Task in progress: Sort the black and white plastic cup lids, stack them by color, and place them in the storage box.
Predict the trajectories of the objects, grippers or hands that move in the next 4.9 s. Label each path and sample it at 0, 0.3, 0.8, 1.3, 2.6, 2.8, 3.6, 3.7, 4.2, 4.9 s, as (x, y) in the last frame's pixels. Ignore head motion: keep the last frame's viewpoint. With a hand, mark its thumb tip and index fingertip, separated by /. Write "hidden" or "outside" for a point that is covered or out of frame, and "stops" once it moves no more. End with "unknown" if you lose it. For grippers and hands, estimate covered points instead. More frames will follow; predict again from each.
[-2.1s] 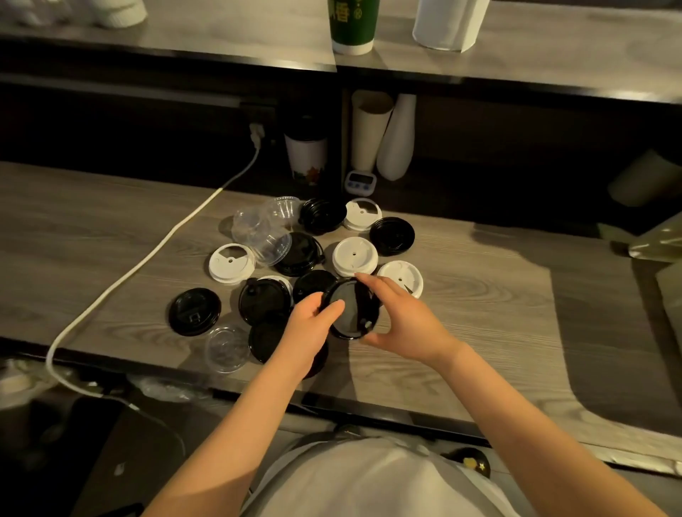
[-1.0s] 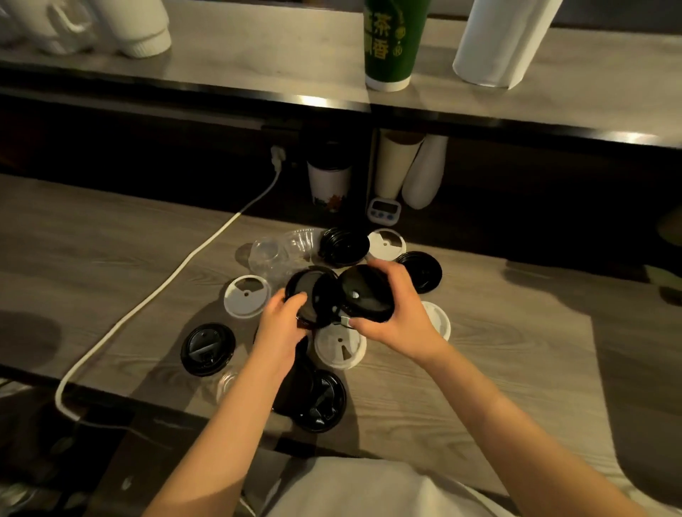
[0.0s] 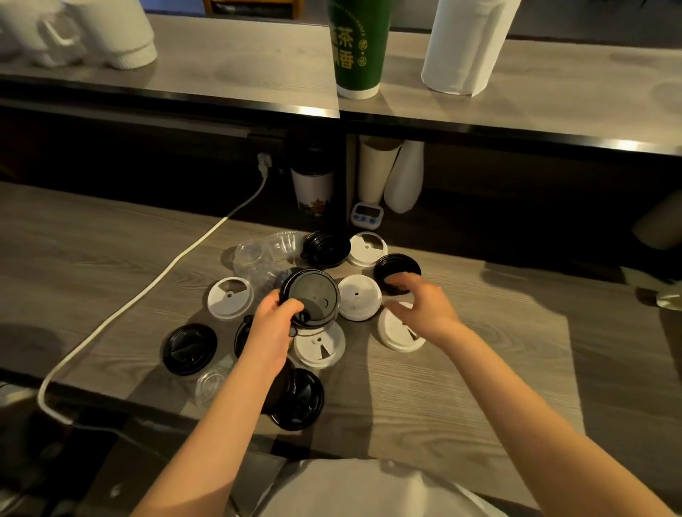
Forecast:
black cup lid: (308, 301) (307, 285) (320, 287) (356, 289) outside outside outside outside outside outside
black cup lid: (311, 296) (310, 281) (323, 283) (358, 284) outside outside outside outside outside outside
black cup lid: (396, 273) (393, 273) (412, 261) (445, 280) outside outside outside outside outside outside
left hand: (303, 305)/(304, 290) (304, 286)/(305, 273) (318, 286)/(309, 273) (351, 283)/(344, 259) outside outside outside outside outside outside
right hand: (386, 302)/(385, 276) (388, 295)/(388, 254) (402, 269)/(406, 255) (441, 281)/(461, 259) outside outside outside outside outside outside

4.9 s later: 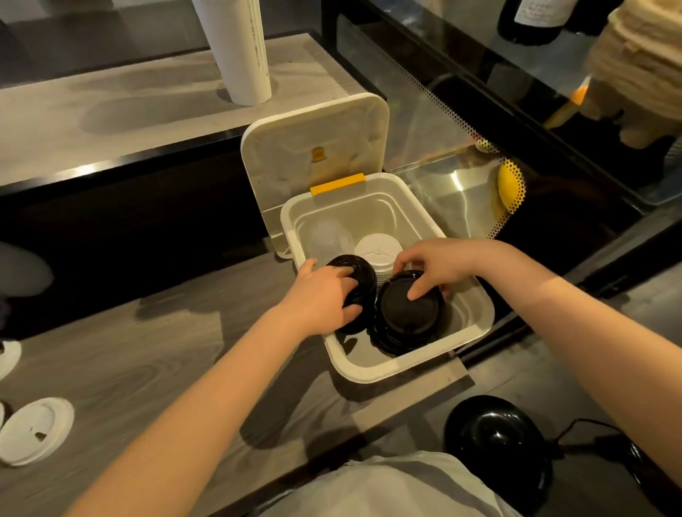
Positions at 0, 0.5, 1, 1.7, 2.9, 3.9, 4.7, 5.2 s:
black cup lid: (410, 303) (412, 312) (414, 318) (387, 330) hidden hidden hidden hidden
white cup lid: (35, 431) (35, 431) (35, 431) (35, 431) (37, 431) (72, 413) outside outside
left hand: (362, 300)/(358, 278) (363, 301)/(361, 277) (362, 300)/(362, 277) (313, 264)/(314, 244) outside outside outside outside
right hand: (406, 297)/(394, 279) (404, 308)/(387, 286) (414, 320)/(397, 287) (352, 272)/(354, 244) (22, 461)/(37, 402) (33, 426)/(59, 393) outside outside

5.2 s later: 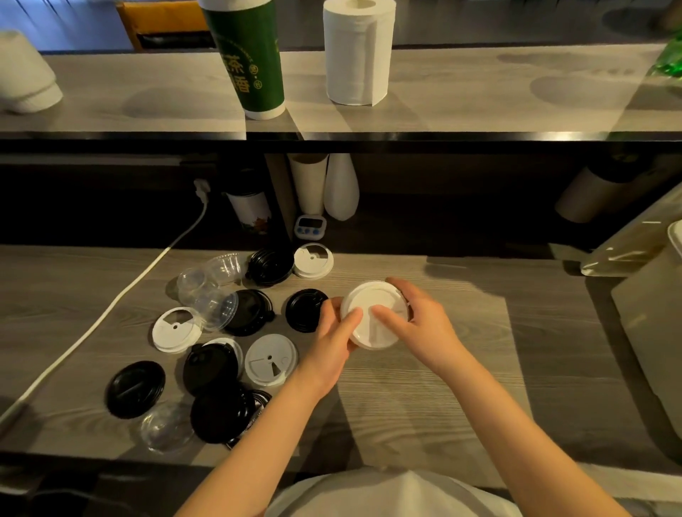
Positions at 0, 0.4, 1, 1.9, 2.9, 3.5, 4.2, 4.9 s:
white cup lid: (373, 317) (355, 320) (359, 325) (352, 293) (334, 318) (242, 324) (309, 308) (573, 278)
white cup lid: (375, 313) (351, 318) (351, 323) (336, 296) (327, 316) (238, 319) (308, 305) (637, 275)
white cup lid: (271, 359) (271, 359) (268, 360) (323, 302) (325, 315) (235, 316) (308, 302) (629, 273)
black cup lid: (307, 310) (307, 310) (307, 310) (307, 310) (307, 310) (304, 308) (379, 292) outside
left hand: (359, 309)/(358, 302) (323, 313)/(321, 301) (288, 372)/(274, 334) (355, 328)/(324, 268) (315, 323)/(312, 313) (234, 329)/(223, 325) (296, 311)/(286, 300) (572, 275)/(549, 261)
right hand: (371, 304)/(380, 279) (359, 309)/(364, 298) (363, 316)/(369, 313) (358, 295)/(348, 293) (339, 298)/(335, 304) (299, 329)/(311, 286) (365, 314)/(389, 268) outside

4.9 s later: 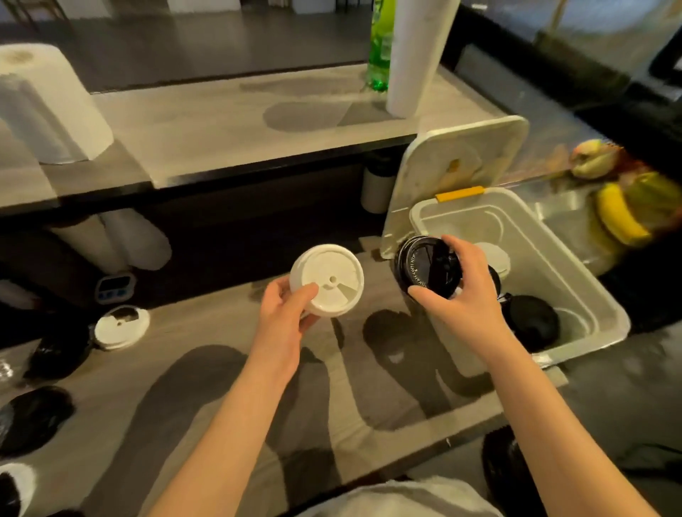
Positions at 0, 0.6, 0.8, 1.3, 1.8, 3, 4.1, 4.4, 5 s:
white cup lid: (326, 282) (415, 257) (418, 256) (428, 255) (497, 204) (494, 257) hidden hidden hidden
white cup lid: (326, 281) (415, 255) (418, 255) (428, 253) (497, 202) (494, 255) hidden hidden hidden
white cup lid: (327, 279) (413, 254) (416, 253) (427, 252) (497, 201) (493, 253) stops
black cup lid: (428, 268) (475, 280) stops
left hand: (313, 284)/(303, 274) (404, 258)/(395, 250) (408, 259)/(397, 251) (421, 256)/(406, 249) (493, 198)/(475, 193) (486, 282)/(466, 236) (489, 267)/(466, 239) (458, 241)/(442, 213) (229, 368)/(217, 334)
right hand: (409, 289)/(438, 236) (468, 291)/(464, 252) (472, 294)/(467, 257) (473, 299)/(470, 272) (510, 198)/(503, 179) (503, 275)/(473, 229) (506, 250)/(482, 222) (491, 237)/(482, 207) (276, 360)/(271, 325)

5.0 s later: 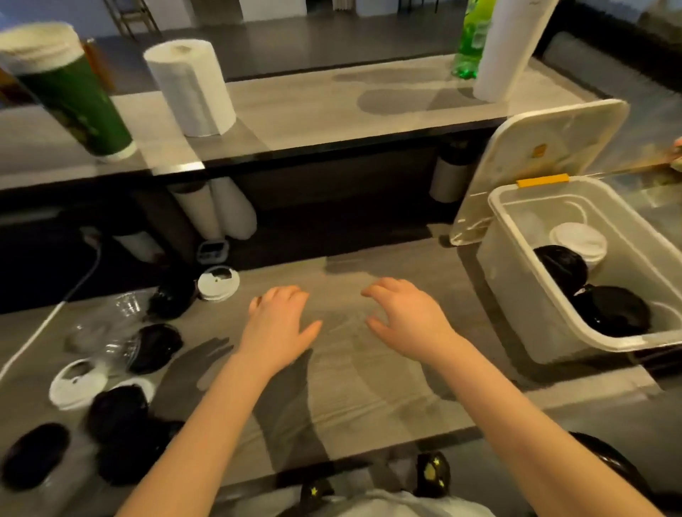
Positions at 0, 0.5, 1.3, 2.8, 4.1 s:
black cup lid: (130, 453) (113, 450) (87, 446) (203, 365) (421, 272)
black cup lid: hidden (154, 459) (193, 417) (276, 326) (539, 274)
left hand: (322, 316)/(310, 288) (169, 408)/(153, 381) (148, 446)/(124, 397) (206, 356)/(218, 346) (384, 267)/(400, 267)
right hand: (364, 313)/(359, 284) (208, 411)/(207, 372) (190, 449)/(201, 387) (260, 343)/(281, 304) (507, 296)/(561, 249)

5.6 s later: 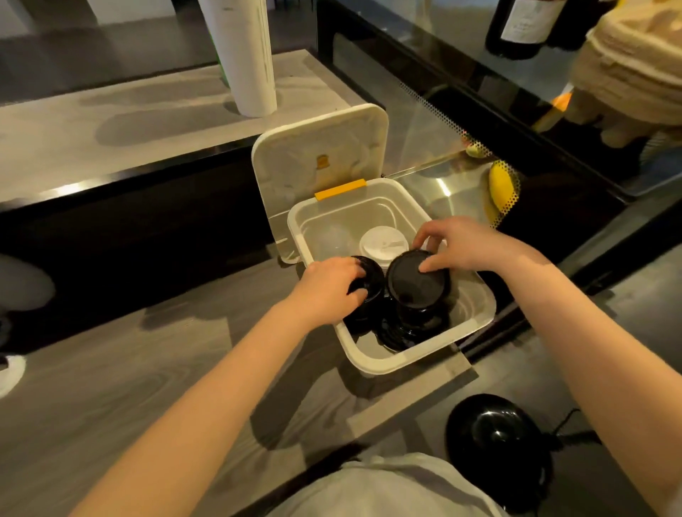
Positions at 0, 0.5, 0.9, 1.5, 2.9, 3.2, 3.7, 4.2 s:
black cup lid: (418, 279) (421, 309) (420, 310) hidden hidden hidden hidden hidden
white cup lid: (7, 374) (7, 374) (7, 374) (7, 374) (5, 376) (12, 379) outside (7, 391)
left hand: (367, 285)/(366, 268) (368, 296)/(369, 272) (368, 295)/(369, 269) (236, 287)/(232, 254) outside outside outside outside
right hand: (416, 270)/(413, 250) (422, 289)/(410, 281) (410, 290)/(403, 266) (293, 281)/(296, 253) outside outside/(1, 354) outside outside

